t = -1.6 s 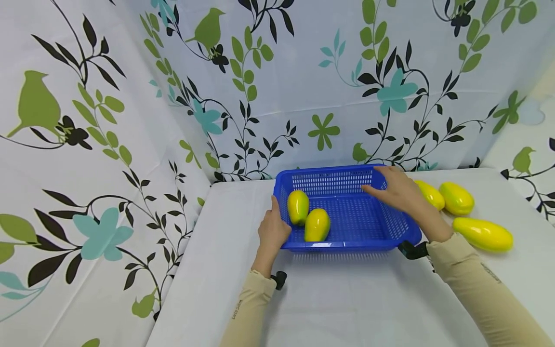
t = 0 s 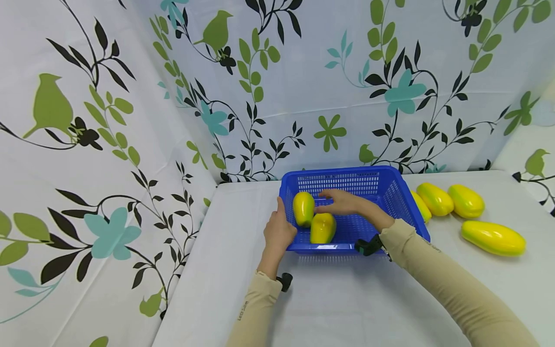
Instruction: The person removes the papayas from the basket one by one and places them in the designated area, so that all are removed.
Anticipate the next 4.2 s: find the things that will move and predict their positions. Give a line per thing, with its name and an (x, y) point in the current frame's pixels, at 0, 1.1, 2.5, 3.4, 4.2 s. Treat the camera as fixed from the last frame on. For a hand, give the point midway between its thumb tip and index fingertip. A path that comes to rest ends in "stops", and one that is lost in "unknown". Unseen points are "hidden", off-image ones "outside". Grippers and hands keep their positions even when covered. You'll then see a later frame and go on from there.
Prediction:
yellow-green papaya: (323, 228) (324, 228) (359, 209) (434, 196) (457, 224)
right hand: (312, 203) (312, 217) (349, 197) (431, 183) (451, 211)

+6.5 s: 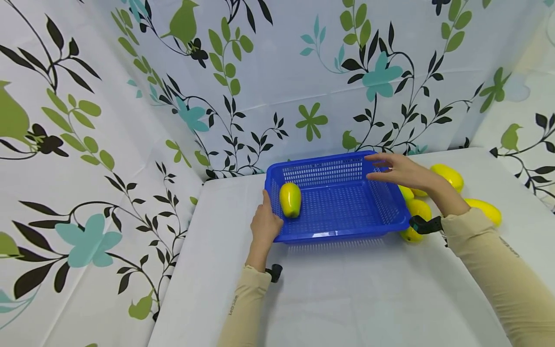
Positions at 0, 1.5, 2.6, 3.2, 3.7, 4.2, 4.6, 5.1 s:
yellow-green papaya: (290, 200) (289, 199) (295, 194) (320, 183) (359, 181) (369, 181) (377, 182) (391, 181)
right hand: (361, 169) (288, 186) (281, 190) (308, 175) (345, 171) (356, 171) (365, 170) (378, 168)

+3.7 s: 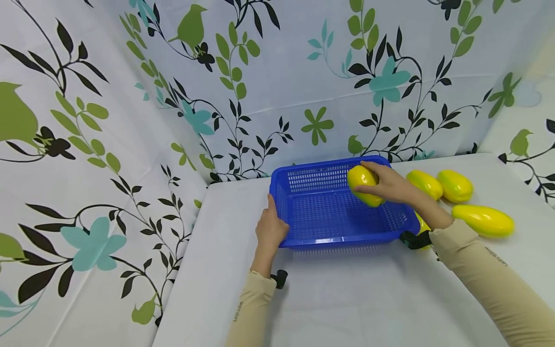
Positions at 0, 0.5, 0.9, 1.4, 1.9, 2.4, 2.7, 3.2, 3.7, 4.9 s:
yellow-green papaya: (366, 186) (377, 186) (385, 187) (399, 186) (411, 187) (428, 191) (438, 196) (450, 204) (458, 208) (451, 223)
right hand: (352, 176) (363, 176) (372, 175) (386, 173) (398, 172) (416, 176) (427, 181) (439, 189) (448, 192) (433, 214)

